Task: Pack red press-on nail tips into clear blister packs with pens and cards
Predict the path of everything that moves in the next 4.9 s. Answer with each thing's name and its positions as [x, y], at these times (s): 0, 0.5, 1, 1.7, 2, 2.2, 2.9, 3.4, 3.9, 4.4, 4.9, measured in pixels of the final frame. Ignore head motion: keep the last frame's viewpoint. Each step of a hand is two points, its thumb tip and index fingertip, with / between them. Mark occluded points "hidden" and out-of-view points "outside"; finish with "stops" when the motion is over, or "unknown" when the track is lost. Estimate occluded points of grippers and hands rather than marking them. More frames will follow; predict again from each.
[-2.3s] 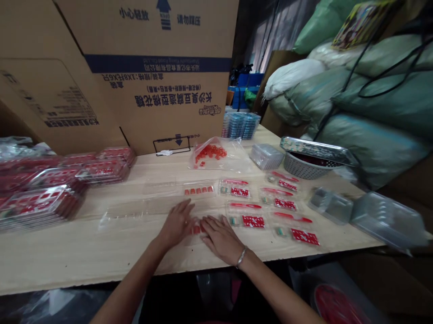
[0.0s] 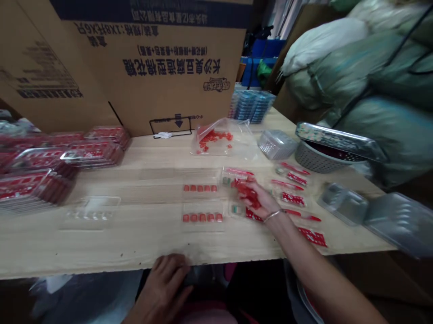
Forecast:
clear blister tray: [181, 255] [199, 224] [192, 228] [186, 231] [186, 231] [186, 231] [186, 231] [183, 228] stops
handful of small red packets: [246, 192] [232, 226] [223, 226] [222, 230] stops
small red packet: hidden hidden hidden [201, 261] [202, 272] [201, 273] [197, 279] [199, 221] [197, 226] stops
small red packet: hidden hidden hidden hidden hidden hidden hidden hidden hidden [232, 246] [212, 279]
left hand: [184, 279]/[189, 268] [195, 234]/[195, 227] [188, 244]/[189, 234] [199, 268]/[203, 264] [203, 277]/[201, 268] [202, 281]/[202, 274] [201, 280]/[194, 277] [191, 248]/[192, 240] [188, 246]/[192, 242] [225, 253]/[231, 249] [217, 285]/[208, 283]
right hand: [242, 182]/[244, 184] [224, 225]/[222, 221] [224, 204]/[220, 206] [201, 262]/[202, 264] [203, 273]/[202, 270] [204, 279]/[199, 278] [200, 287]/[200, 280] [200, 222]/[199, 227] [207, 224]/[205, 227] [236, 253]/[233, 253] [219, 284]/[216, 285]

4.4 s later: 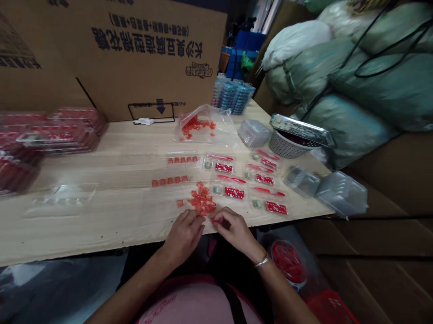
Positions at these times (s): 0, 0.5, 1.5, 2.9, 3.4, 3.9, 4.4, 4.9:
small red packet: [210, 219] [188, 244] [161, 249] [167, 207] stops
left hand: [204, 224]/[210, 221] [195, 246]/[187, 247] [172, 251]/[169, 246] [163, 216]/[165, 219] [170, 207]/[174, 210] [160, 220]/[159, 214] [199, 224]/[203, 226] [157, 226]/[157, 223]
right hand: [214, 224]/[211, 225] [197, 248]/[195, 249] [176, 249]/[175, 248] [173, 206]/[169, 210] [201, 183]/[198, 186] [159, 214]/[163, 212] [209, 219]/[203, 222] [164, 221]/[160, 221]

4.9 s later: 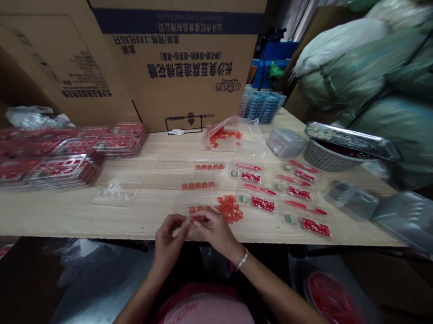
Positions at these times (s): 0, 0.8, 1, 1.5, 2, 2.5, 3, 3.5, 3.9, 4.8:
clear blister tray: [192, 211] [192, 211] [192, 211] [192, 211] [192, 211] [192, 211] [190, 208] [187, 201] [195, 192] [195, 192]
clear blister tray: [116, 193] [116, 193] [116, 193] [116, 193] [116, 193] [116, 193] [113, 198] [130, 218] [191, 225] [199, 219]
left hand: [188, 224]/[187, 221] [223, 227]/[227, 226] [226, 223]/[232, 224] [221, 229]/[229, 221] [220, 243]/[219, 239] [184, 249]/[185, 257] [137, 211]/[139, 208] [139, 237]/[144, 236] [195, 247]/[204, 247] [242, 222]/[239, 215]
right hand: [194, 220]/[191, 219] [235, 224]/[229, 225] [235, 225]/[230, 226] [232, 226]/[228, 225] [217, 247]/[216, 249] [191, 257]/[188, 251] [175, 212]/[174, 214] [174, 207]/[174, 208] [204, 187]/[202, 190] [236, 217]/[234, 217]

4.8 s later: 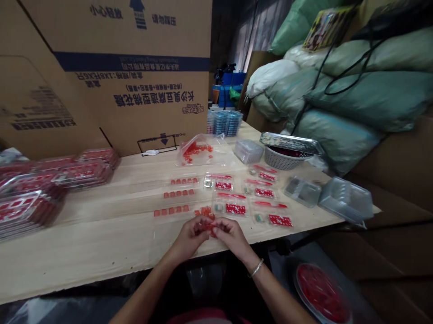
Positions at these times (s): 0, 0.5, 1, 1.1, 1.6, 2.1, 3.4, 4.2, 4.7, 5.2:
small red packet: [210, 227] [217, 228] [217, 255] [214, 271] [196, 266] [189, 241] stops
small red packet: hidden hidden hidden hidden hidden hidden [194, 273] [192, 278] [178, 243] [183, 244]
left hand: [215, 232]/[212, 227] [219, 229]/[216, 223] [218, 255]/[213, 254] [216, 268]/[211, 269] [198, 262]/[191, 260] [181, 249]/[185, 243] [194, 276]/[200, 272] [189, 280]/[194, 282] [174, 252]/[178, 245] [176, 248]/[178, 241]
right hand: [211, 229]/[209, 229] [231, 225]/[226, 222] [217, 262]/[220, 262] [214, 279]/[220, 277] [200, 275]/[200, 275] [191, 242]/[191, 247] [203, 277]/[196, 277] [196, 282]/[198, 285] [181, 249]/[182, 252] [218, 234]/[214, 236]

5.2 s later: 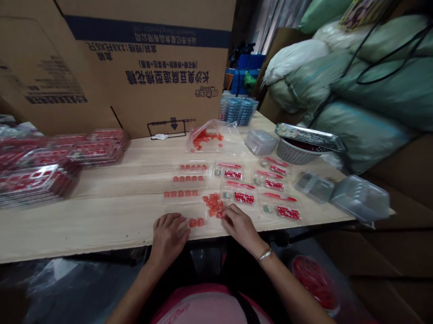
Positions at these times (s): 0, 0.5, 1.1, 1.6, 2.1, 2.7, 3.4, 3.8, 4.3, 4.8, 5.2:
small red packet: hidden [223, 217] [222, 234] [185, 230] [186, 225] stops
small red packet: hidden hidden hidden hidden hidden [193, 245] [179, 228] [177, 217] stops
small red packet: hidden hidden hidden hidden hidden hidden [227, 212] [199, 254] [167, 275] [145, 255] [158, 229]
left hand: [185, 228]/[187, 222] [213, 223]/[217, 220] [220, 238]/[228, 233] [181, 235]/[184, 224] [183, 228]/[186, 226] [197, 247]/[194, 244] [179, 227]/[182, 227] [191, 246]/[193, 237] [183, 257]/[185, 252] [168, 246]/[164, 234] [147, 193]/[148, 186]
right hand: [226, 219]/[221, 221] [225, 220]/[224, 219] [224, 237]/[222, 235] [188, 234]/[188, 237] [215, 215]/[211, 219] [208, 244]/[202, 251] [227, 217]/[226, 218] [203, 243]/[201, 243] [188, 253]/[187, 256] [169, 245]/[175, 246] [166, 231]/[166, 232]

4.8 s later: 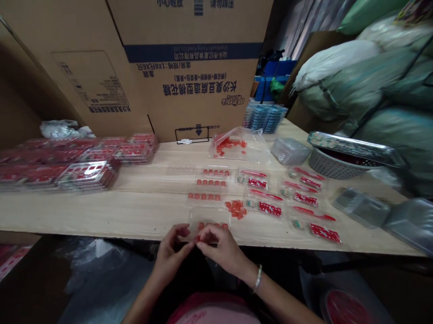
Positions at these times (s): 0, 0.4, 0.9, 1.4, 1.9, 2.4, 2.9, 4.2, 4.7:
clear blister tray: [209, 223] [207, 224] [207, 218] [205, 208] [205, 208] [205, 208] [205, 208] hidden hidden
clear blister tray: [181, 171] [181, 171] [163, 190] [218, 258] [224, 233] [225, 233] [225, 232] hidden hidden
small red packet: [198, 238] [194, 223] [210, 204] [210, 204] [210, 204] [210, 204] [210, 204] hidden hidden
left hand: [193, 243]/[189, 231] [174, 191]/[175, 185] [157, 203]/[157, 207] [207, 277]/[208, 274] [209, 247]/[211, 242] [212, 247]/[214, 242] [220, 252]/[221, 243] unknown
right hand: [195, 242]/[199, 244] [190, 229]/[190, 230] [205, 224]/[203, 219] [232, 215]/[225, 211] [250, 222]/[243, 220] [250, 230]/[250, 232] [245, 239]/[240, 241] [267, 221]/[264, 219] [269, 224]/[266, 220]

